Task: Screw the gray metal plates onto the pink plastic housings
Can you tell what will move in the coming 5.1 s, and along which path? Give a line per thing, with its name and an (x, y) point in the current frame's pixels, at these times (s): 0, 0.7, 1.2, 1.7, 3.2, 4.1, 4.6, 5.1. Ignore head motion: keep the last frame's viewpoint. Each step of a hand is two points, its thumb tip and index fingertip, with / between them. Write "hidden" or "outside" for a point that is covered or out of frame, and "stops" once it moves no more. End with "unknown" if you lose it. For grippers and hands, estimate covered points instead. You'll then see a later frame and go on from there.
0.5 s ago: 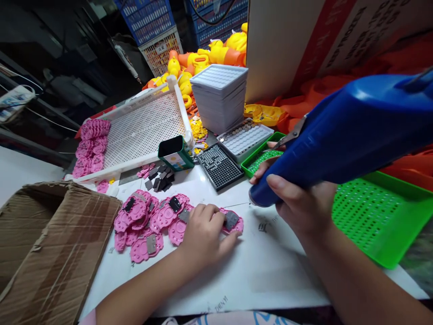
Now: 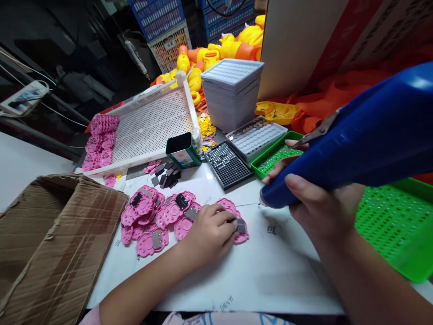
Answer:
blue electric screwdriver: (352, 140) (355, 142) (346, 143) (348, 143) (246, 87) (254, 181) (257, 182) (262, 184)
left hand: (236, 229)/(237, 229) (236, 230)/(237, 227) (236, 228)/(238, 229) (236, 227)/(237, 233) (231, 227)/(231, 236) (234, 227)/(233, 234) (234, 227)/(234, 234) unknown
right hand: (277, 173)/(281, 174) (282, 171)/(284, 175) (280, 171)/(280, 175) (283, 168)/(291, 168) (220, 115)/(229, 122) (265, 197)/(246, 162) (268, 197)/(248, 163) (278, 194)/(256, 167)

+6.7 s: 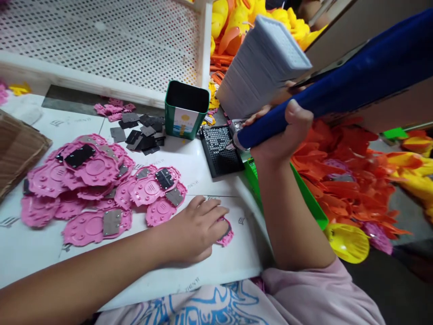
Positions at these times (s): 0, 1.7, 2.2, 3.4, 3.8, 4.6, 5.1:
blue electric screwdriver: (335, 90) hidden (296, 189) hidden (291, 201) (319, 84) (316, 82)
pink plastic housing: (222, 231) (218, 209) (218, 209) (219, 209) (219, 210) (220, 220) (216, 225)
gray metal plate: (225, 227) (221, 207) (220, 208) (220, 208) (220, 209) (224, 215) (221, 217)
left hand: (211, 240)/(222, 228) (216, 219)/(219, 213) (215, 220)/(219, 213) (215, 219)/(219, 213) (217, 217)/(218, 215) (214, 221)/(221, 204) (214, 221)/(216, 208)

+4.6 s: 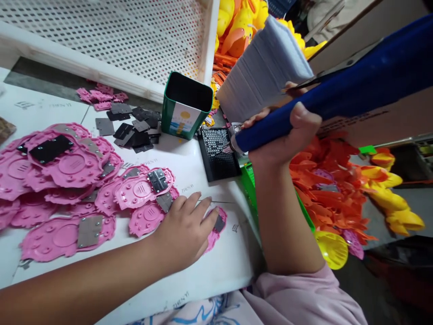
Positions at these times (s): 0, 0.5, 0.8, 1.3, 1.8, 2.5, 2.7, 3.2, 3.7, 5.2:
blue electric screwdriver: (338, 93) (334, 90) (348, 89) (337, 215) (312, 221) (331, 214) (339, 138) (312, 113) (311, 109) (311, 230)
pink plastic housing: (214, 228) (210, 235) (209, 236) (210, 240) (210, 239) (210, 241) (209, 242) (207, 245) (208, 247) (212, 241)
gray metal plate: (219, 223) (215, 226) (215, 227) (213, 227) (214, 227) (214, 227) (213, 227) (214, 230) (214, 231) (216, 227)
left hand: (207, 229)/(217, 211) (208, 230)/(211, 215) (207, 231)/(213, 216) (209, 231)/(209, 221) (209, 229)/(209, 222) stops
right hand: (294, 107)/(288, 107) (292, 106)/(281, 105) (301, 105)/(289, 98) (409, 249)/(331, 178) (357, 240)/(299, 188) (362, 235)/(316, 176) (339, 134)/(334, 106) (291, 114)/(287, 99) (289, 116)/(281, 100) (353, 273)/(295, 223)

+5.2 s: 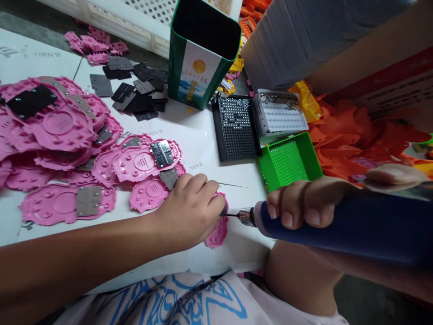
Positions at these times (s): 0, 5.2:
blue electric screwdriver: (359, 227) outside
left hand: (214, 212)/(213, 206) (180, 201)/(154, 143)
right hand: (426, 293)/(332, 216) outside/(405, 159)

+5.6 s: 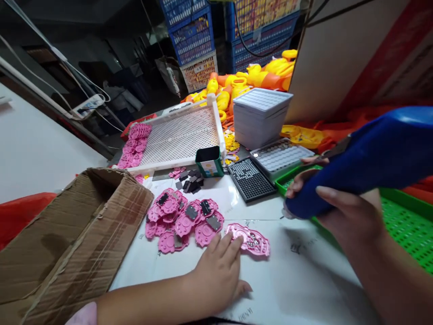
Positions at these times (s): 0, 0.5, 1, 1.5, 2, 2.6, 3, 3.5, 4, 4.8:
blue electric screwdriver: (362, 161) (379, 153) (373, 150) (380, 151) (375, 150) (389, 143) (394, 144) (379, 150) (378, 155) (348, 168)
gray metal plate: hidden hidden hidden hidden (177, 179) (213, 197) (255, 231) (245, 235) (258, 243) (260, 247)
left hand: (253, 288)/(240, 249) (247, 270)/(240, 251) (228, 240)/(233, 231) (182, 181)/(178, 179) (180, 175)/(173, 178) (209, 197)/(205, 196) (244, 235)/(250, 239) (242, 236)/(239, 228) (252, 238)/(264, 233) (258, 250)/(260, 248)
right hand: (305, 184)/(309, 161) (312, 184)/(315, 159) (311, 182)/(319, 166) (311, 183)/(318, 161) (311, 182)/(317, 159) (311, 182)/(318, 175) (312, 182)/(317, 180) (309, 183)/(321, 166) (309, 183)/(318, 165) (308, 186)/(310, 163)

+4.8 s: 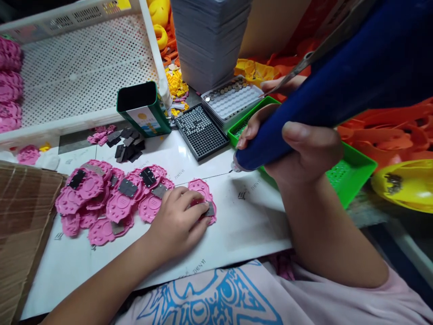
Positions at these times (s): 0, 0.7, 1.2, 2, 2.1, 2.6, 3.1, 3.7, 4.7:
blue electric screwdriver: (335, 86) (303, 107) (299, 106) (299, 108) (298, 108) hidden outside outside (248, 165)
left hand: (207, 214)/(209, 210) (208, 211)/(209, 212) (209, 210)/(208, 211) (209, 211)/(209, 211) (209, 211)/(208, 211) (204, 207)/(204, 215) stops
right hand: (269, 129)/(274, 90) (260, 126)/(266, 93) (270, 127)/(273, 91) (266, 127)/(277, 86) (266, 125)/(272, 92) (262, 73)/(263, 36) (206, 34)/(217, 53) (213, 41)/(218, 47) (269, 186)/(238, 135)

